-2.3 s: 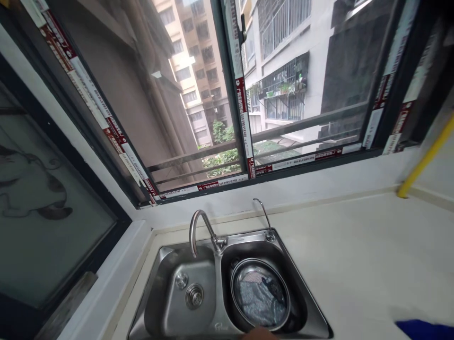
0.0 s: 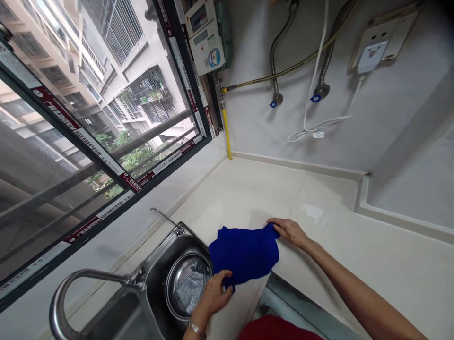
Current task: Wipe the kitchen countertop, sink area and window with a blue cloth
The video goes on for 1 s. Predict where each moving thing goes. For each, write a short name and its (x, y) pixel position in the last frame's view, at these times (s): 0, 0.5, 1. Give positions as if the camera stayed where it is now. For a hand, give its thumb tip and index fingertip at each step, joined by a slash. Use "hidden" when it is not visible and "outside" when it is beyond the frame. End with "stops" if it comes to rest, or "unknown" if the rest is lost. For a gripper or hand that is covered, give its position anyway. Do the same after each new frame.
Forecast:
blue cloth: (244, 253) (253, 238) (269, 236)
left hand: (230, 289)/(232, 274) (228, 275)/(227, 261) (234, 280)/(235, 286)
right hand: (273, 225)/(266, 222) (263, 244)/(272, 258) (260, 249)/(258, 254)

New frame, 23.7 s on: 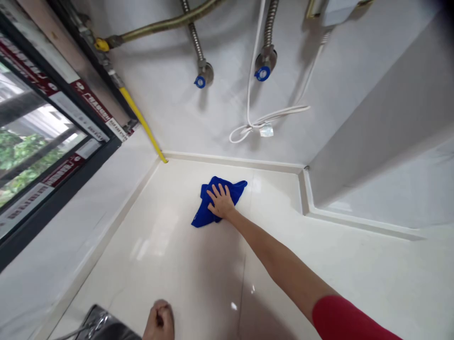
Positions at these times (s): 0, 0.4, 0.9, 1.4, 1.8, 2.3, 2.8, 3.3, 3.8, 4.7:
blue cloth: (218, 199) (204, 244) (231, 305) outside outside (233, 320) outside outside outside outside
right hand: (208, 204)/(207, 191) (194, 252)/(194, 230) (218, 313)/(217, 279) (331, 334)/(324, 302) (318, 329)/(329, 306) (217, 321)/(226, 291) outside/(198, 336) outside outside unknown

